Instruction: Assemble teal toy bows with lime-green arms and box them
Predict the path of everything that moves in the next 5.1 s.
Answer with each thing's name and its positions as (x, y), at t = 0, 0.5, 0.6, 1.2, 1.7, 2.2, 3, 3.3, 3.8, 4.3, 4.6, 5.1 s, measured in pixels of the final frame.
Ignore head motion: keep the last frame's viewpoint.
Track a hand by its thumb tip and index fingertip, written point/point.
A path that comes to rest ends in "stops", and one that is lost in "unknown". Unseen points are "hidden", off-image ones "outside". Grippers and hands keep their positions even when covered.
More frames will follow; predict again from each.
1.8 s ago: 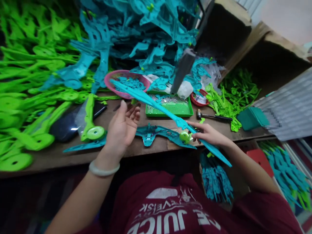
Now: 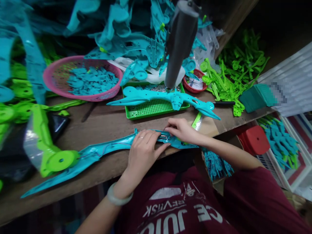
teal bow cover shell: (174, 99) (174, 99) (174, 99) (174, 99) (174, 99) (174, 99) (173, 98) (169, 96) (167, 101) (169, 104) (171, 100) (174, 98)
left hand: (169, 143)/(163, 136) (168, 142)/(164, 136) (168, 142)/(165, 135) (167, 142)/(164, 136) (167, 142)/(166, 136) (168, 141)/(166, 137) (175, 151)/(171, 142) (173, 149)/(172, 143) (173, 152)/(174, 142) (173, 153)/(174, 143) (172, 152)/(174, 142) (172, 154)/(173, 145)
right hand: (165, 129)/(166, 132) (171, 137)/(173, 140) (172, 137)/(171, 139) (175, 139)/(171, 141) (174, 141)/(173, 144) (175, 146)/(173, 144) (180, 103)/(178, 101) (174, 98)/(172, 90) (170, 112)/(163, 97) (170, 114)/(162, 100) (171, 107)/(166, 99) (167, 105)/(164, 105)

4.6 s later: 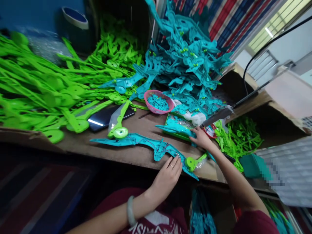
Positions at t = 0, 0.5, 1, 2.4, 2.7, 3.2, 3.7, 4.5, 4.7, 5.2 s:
teal bow cover shell: (190, 134) (196, 132) (201, 138) (188, 146) (185, 153) (176, 151) (164, 145) (158, 146) (159, 145) (161, 142)
left hand: (178, 172)/(182, 164) (179, 171)/(183, 164) (173, 126)/(171, 126) (158, 121)/(153, 125) (155, 121)/(149, 125) (141, 125)/(139, 132) (119, 151)/(124, 151) (140, 172)/(142, 170) (164, 178)/(167, 174) (177, 179)/(181, 175)
right hand: (191, 137)/(189, 131) (194, 133)/(190, 133) (199, 131)/(194, 133) (184, 147)/(180, 144) (179, 152)/(175, 148) (173, 153)/(170, 151) (162, 147)/(161, 141) (153, 149)/(159, 144) (152, 147)/(157, 140) (156, 143)/(161, 140)

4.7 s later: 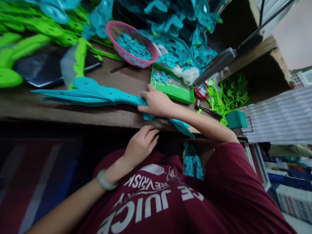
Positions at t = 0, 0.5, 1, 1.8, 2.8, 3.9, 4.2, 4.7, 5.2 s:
teal bow cover shell: (146, 105) (147, 102) (147, 104) (154, 109) (156, 111) (156, 110) (161, 108) (162, 109) (161, 106)
left hand: (156, 135)/(159, 132) (170, 136)/(173, 132) (164, 136)/(169, 133) (149, 119)/(162, 109) (173, 130)/(181, 128) (165, 135)/(170, 130) (174, 134)/(176, 127) (175, 134)/(180, 127) (177, 133)/(183, 129)
right hand: (138, 107)/(143, 100) (142, 102)/(148, 99) (142, 106)/(147, 98) (183, 138)/(178, 133) (194, 124)/(190, 120) (189, 129)/(184, 131) (186, 128)/(185, 130) (187, 124)/(183, 126) (212, 97)/(213, 93)

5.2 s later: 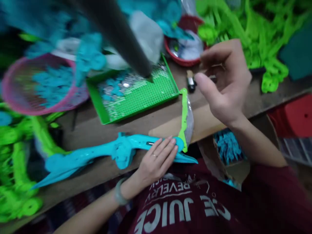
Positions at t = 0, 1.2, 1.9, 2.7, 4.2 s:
grey electric screwdriver: (117, 33) outside hidden hidden hidden
left hand: (171, 160)/(177, 152) (124, 170)/(139, 157) (145, 167)/(146, 157) (140, 169)/(145, 158) (137, 165)/(139, 156)
right hand: (190, 79)/(190, 61) (79, 51)/(89, 34) (27, 159)/outside outside unknown

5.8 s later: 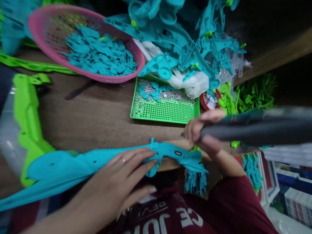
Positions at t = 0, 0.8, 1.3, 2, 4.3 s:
grey electric screwdriver: hidden (210, 67) (203, 61) (195, 63) (223, 75)
small teal battery cover: hidden (155, 89) (184, 141) (183, 149) (173, 145)
left hand: (154, 170)/(159, 155) (154, 89)/(151, 91) (179, 143)/(177, 147) (181, 147)/(176, 152) (194, 167)/(198, 157)

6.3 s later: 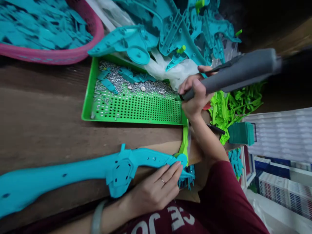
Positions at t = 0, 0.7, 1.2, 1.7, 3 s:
grey electric screwdriver: (234, 73) (271, 115) (255, 199) (264, 152) (281, 224)
left hand: (179, 190)/(175, 185) (173, 189)/(179, 178) (175, 188)/(178, 182) (177, 186)/(179, 180) (178, 172)/(187, 166)
right hand: (193, 80)/(186, 74) (233, 114)/(235, 96) (194, 183)/(201, 161) (201, 157)/(192, 140) (223, 205)/(239, 187)

